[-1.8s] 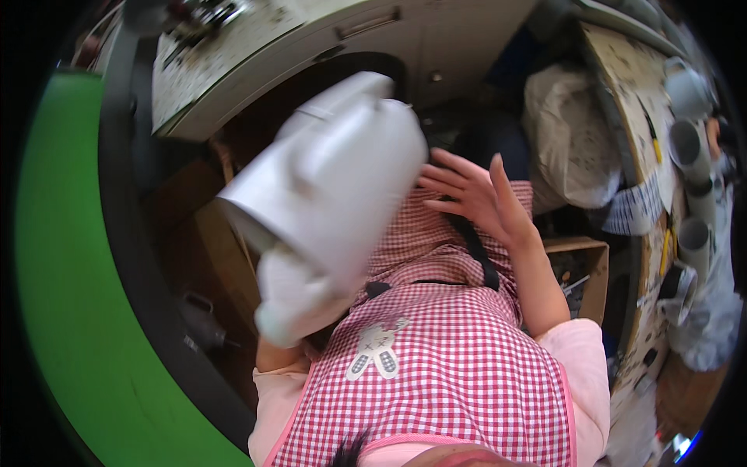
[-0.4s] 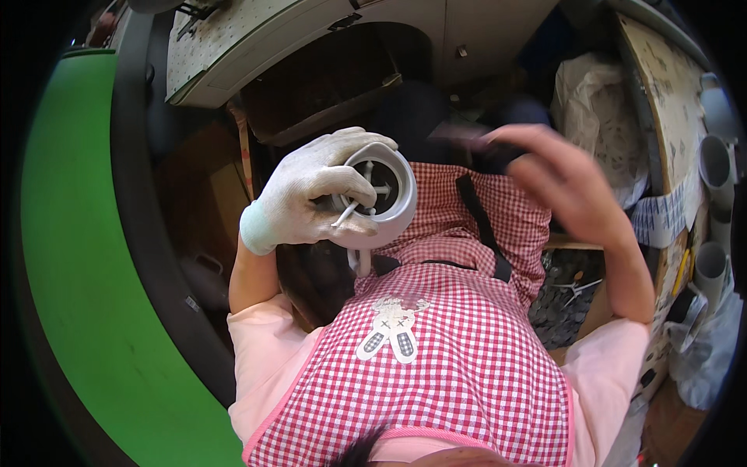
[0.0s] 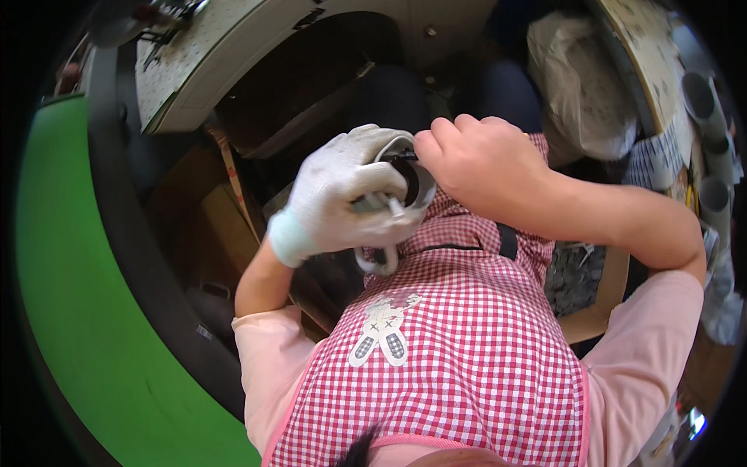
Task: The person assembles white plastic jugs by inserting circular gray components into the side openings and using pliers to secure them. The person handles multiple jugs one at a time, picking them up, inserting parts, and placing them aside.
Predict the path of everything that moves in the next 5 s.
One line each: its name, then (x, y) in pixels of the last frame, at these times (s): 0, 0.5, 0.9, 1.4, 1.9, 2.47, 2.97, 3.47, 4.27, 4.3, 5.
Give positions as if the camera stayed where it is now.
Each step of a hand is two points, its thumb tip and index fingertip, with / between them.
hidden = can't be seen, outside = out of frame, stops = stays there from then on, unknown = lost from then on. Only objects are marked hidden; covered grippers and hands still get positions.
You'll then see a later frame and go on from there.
white plastic jug with handle: (394, 193) (350, 159) (287, 111) (290, 78) (295, 75) (282, 86) (300, 101) (348, 114) (426, 110) (450, 107) (456, 150)
white plastic jug with handle: (117, 21) (117, 21) (117, 21) (117, 21) (117, 21) (117, 21) (117, 21) (117, 21) (117, 21) (117, 21) (124, 4)
yellow-handled knife: (409, 155) (475, 215) (441, 167) (665, 77) (667, 84) stops
translucent white ring: hidden hidden hidden hidden hidden (604, 107) (547, 64) hidden hidden hidden hidden
white plastic sprue: (393, 204) (420, 239) hidden hidden hidden hidden hidden hidden hidden hidden hidden
left hand: (409, 218)/(398, 188) (421, 218)/(406, 207) (331, 133)/(281, 112) (294, 108)/(274, 109) (314, 99)/(294, 93) (303, 95)/(251, 82) (346, 123)/(252, 91) (417, 177)/(350, 103) (327, 122)/(317, 110) (295, 112)/(308, 120) (406, 175)/(434, 137)
right hand: (440, 161)/(440, 143) (436, 201)/(454, 227) (430, 136)/(430, 178) (661, 78)/(667, 87) (580, 118)/(582, 113) (611, 112)/(611, 107) (552, 86)/(548, 57) (410, 169)/(390, 148) (518, 68)/(501, 72) (556, 48)/(534, 56) outside

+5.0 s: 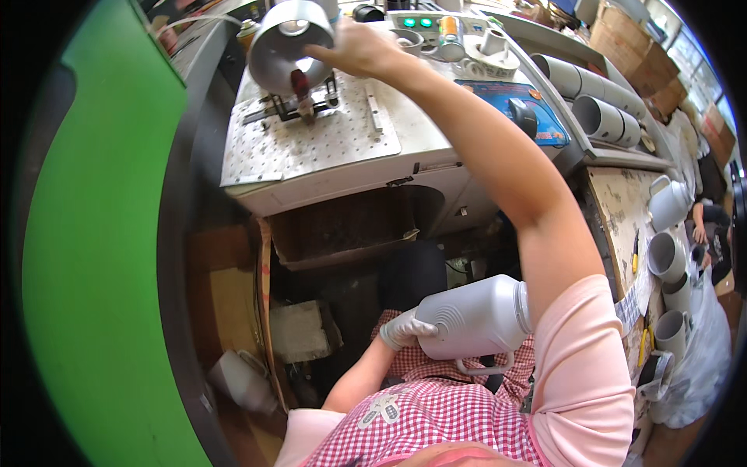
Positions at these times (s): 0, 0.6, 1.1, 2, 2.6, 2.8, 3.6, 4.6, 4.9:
white plastic jug with handle: (473, 319) (472, 322) (474, 315) (462, 297) (457, 296) (467, 293) (473, 289) (477, 287) (470, 279)
white plastic jug with handle: (292, 49) (593, 94) (586, 115) hidden hidden hidden hidden hidden hidden
yellow-handled knife: (635, 257) (635, 257) (635, 257) (635, 257) (635, 257) (635, 257) (635, 257) (635, 257) (614, 275)
small gray disc: hidden hidden hidden hidden hidden (559, 349) (479, 316) (460, 299) (452, 291)
left hand: (434, 332)/(456, 306) (427, 332)/(448, 312) (433, 327)/(444, 313) (426, 338)/(424, 315) (420, 310)/(430, 297) (431, 327)/(447, 308) (470, 320)/(466, 304) (470, 305)/(464, 283) (457, 299)/(454, 283)
right hand: (308, 50)/(336, 39) (613, 99)/(606, 106) (609, 124)/(610, 127) (539, 372)/(542, 370) (540, 371)/(539, 368) (560, 355)/(559, 349) (486, 316)/(483, 322) (534, 290)/(539, 281) (631, 235)/(638, 232)

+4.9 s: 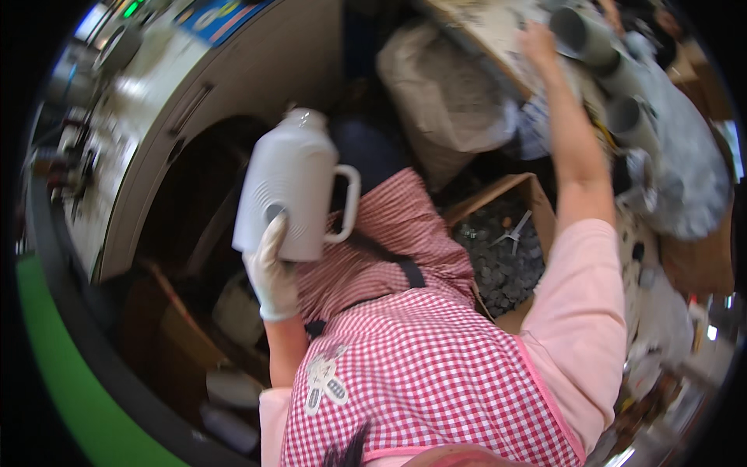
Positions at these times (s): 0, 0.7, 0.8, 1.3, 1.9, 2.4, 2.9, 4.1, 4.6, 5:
white plastic jug with handle: (288, 189) (287, 192) (286, 193) (280, 197) (308, 197) (310, 192) (279, 197) (281, 182) (296, 184) (301, 201)
yellow-handled knife: (501, 72) (352, 246) (351, 248) (362, 202) (382, 128) (389, 132) (309, 216) (341, 184) (387, 138) (391, 127)
small gray disc: (275, 215) (281, 216) (280, 216) (276, 219) (286, 237) (283, 214) (293, 197) (290, 194) (273, 222) (286, 248)
left hand: (282, 221)/(277, 203) (269, 235)/(272, 215) (271, 237)/(272, 214) (280, 227)/(275, 209) (290, 237)/(288, 217) (280, 228)/(279, 210) (296, 218)/(296, 200) (281, 215)/(286, 205) (262, 220)/(266, 207) (251, 217)/(251, 193)
right hand: (518, 25)/(527, 20) (331, 236)/(305, 203) (331, 238)/(304, 206) (323, 241)/(294, 212) (362, 112)/(361, 81) (380, 79)/(369, 83) (332, 215)/(302, 193) (350, 185)/(348, 143) (351, 163)/(361, 108) (363, 95)/(351, 114)

